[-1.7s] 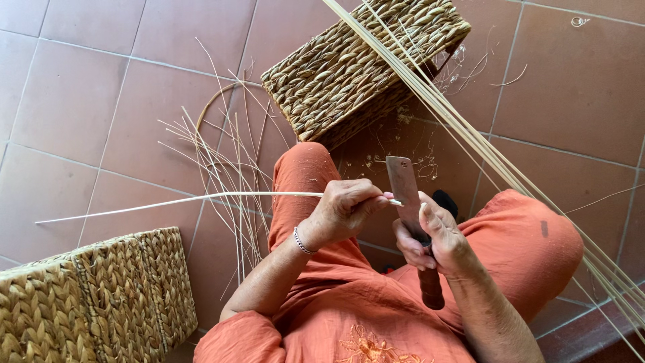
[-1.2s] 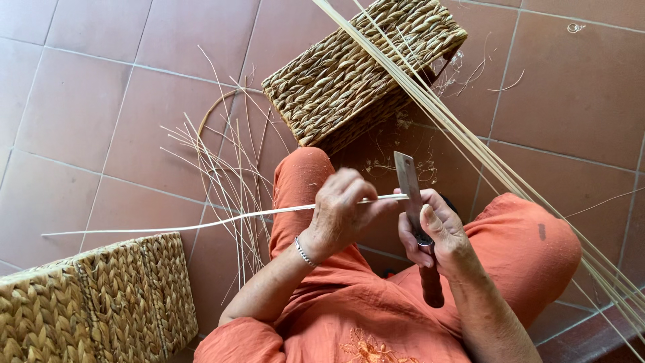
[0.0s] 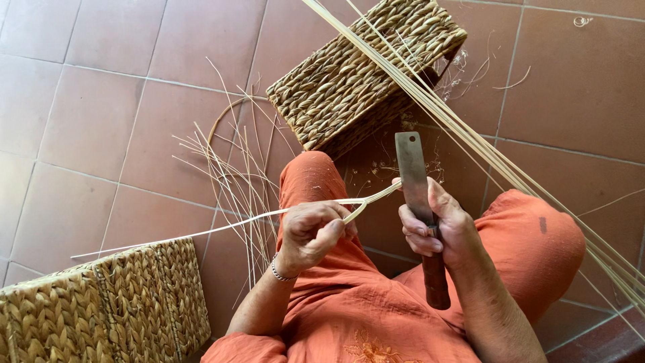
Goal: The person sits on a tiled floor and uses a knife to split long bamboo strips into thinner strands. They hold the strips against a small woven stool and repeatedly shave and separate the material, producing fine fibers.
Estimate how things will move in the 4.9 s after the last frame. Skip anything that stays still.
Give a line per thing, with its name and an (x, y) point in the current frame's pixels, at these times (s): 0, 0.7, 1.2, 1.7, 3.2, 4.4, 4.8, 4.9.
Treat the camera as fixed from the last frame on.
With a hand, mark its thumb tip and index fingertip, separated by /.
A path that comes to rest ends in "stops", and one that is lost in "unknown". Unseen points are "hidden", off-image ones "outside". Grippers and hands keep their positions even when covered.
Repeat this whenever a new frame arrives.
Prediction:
broad knife with wooden handle: (422, 214) (403, 214) (377, 288) hidden (542, 229) (476, 255) (474, 219) (475, 213)
long bamboo strip: (247, 221) (226, 221) (193, 265) (193, 272) (417, 259) (409, 240) (403, 218) (395, 214)
left hand: (337, 220)/(339, 235) (353, 192)/(349, 186) (322, 297)/(313, 293) (310, 353)/(310, 344) (421, 264)/(419, 261) (410, 244)/(409, 242) (403, 223)/(404, 222) (398, 216)/(399, 215)
right hand: (440, 183)/(404, 187) (419, 192)/(379, 173) (410, 293)/(367, 273) (423, 342)/(391, 303) (545, 213)/(538, 218) (476, 246)/(463, 239) (473, 207)/(461, 196) (470, 194)/(458, 186)

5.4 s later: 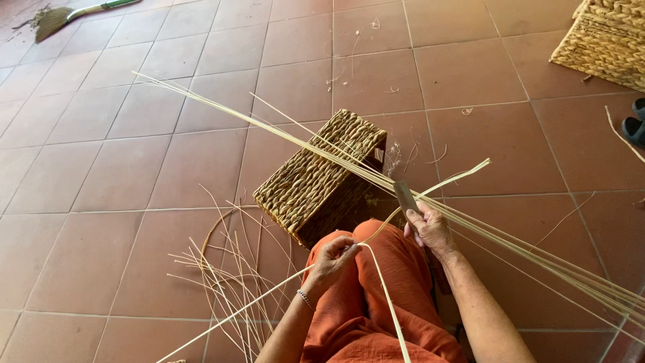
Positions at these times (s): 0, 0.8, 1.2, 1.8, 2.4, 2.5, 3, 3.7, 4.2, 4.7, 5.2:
broad knife with wooden handle: (413, 213) (401, 233) (405, 251) (416, 251) (428, 252) (429, 246) (444, 240) (393, 271) (392, 231) (385, 210) (388, 206)
long bamboo strip: (357, 244) (363, 230) (373, 255) (417, 260) (365, 301) (368, 297) (361, 279) (371, 267) (352, 256) (343, 240) (341, 226)
left hand: (365, 242)/(368, 241) (366, 232)/(366, 229) (365, 260)/(367, 254) (346, 303)/(342, 292) (339, 293)/(336, 287) (346, 291)/(342, 287) (347, 281)/(344, 279) (358, 274)/(354, 272) (347, 262)/(347, 259) (333, 244)/(334, 241) (327, 234)/(329, 233)
right hand: (402, 202)/(395, 197) (400, 228)/(386, 229) (402, 250)/(385, 247) (388, 334)/(360, 321) (428, 262)/(412, 253) (427, 249)/(414, 243) (436, 222)/(434, 227) (391, 270)/(380, 268) (385, 229)/(382, 235) (374, 204)/(374, 207) (379, 201)/(376, 203)

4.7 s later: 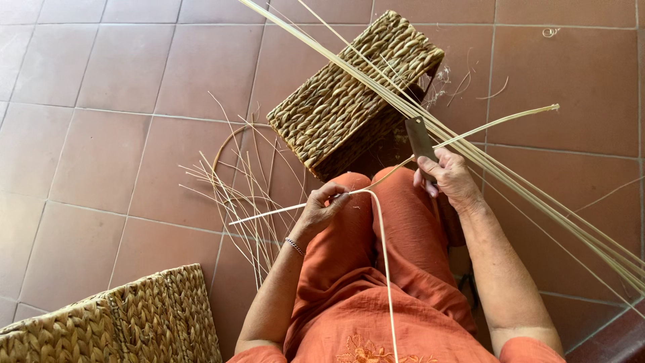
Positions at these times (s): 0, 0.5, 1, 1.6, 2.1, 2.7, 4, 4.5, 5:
broad knife with wooden handle: (426, 161) (432, 158) (411, 203) (429, 229) (458, 270) (439, 212) (395, 221) (384, 179) (395, 153)
long bamboo strip: (369, 189) (369, 172) (393, 200) (517, 301) (399, 299) (396, 264) (371, 224) (347, 209) (342, 194)
left hand: (356, 191)/(357, 188) (350, 180)/(353, 178) (372, 209)/(372, 205) (346, 295)/(341, 300) (353, 263)/(351, 255) (373, 251)/(371, 246) (358, 227)/(356, 224) (338, 212)/(342, 211) (338, 195)/(341, 193)
right hand: (414, 152)/(412, 155) (423, 150)/(416, 151) (408, 204)/(396, 204) (425, 346)/(404, 332) (461, 297)/(470, 250) (439, 213)/(426, 208) (394, 223)/(385, 225) (378, 178)/(371, 177) (384, 143)/(381, 144)

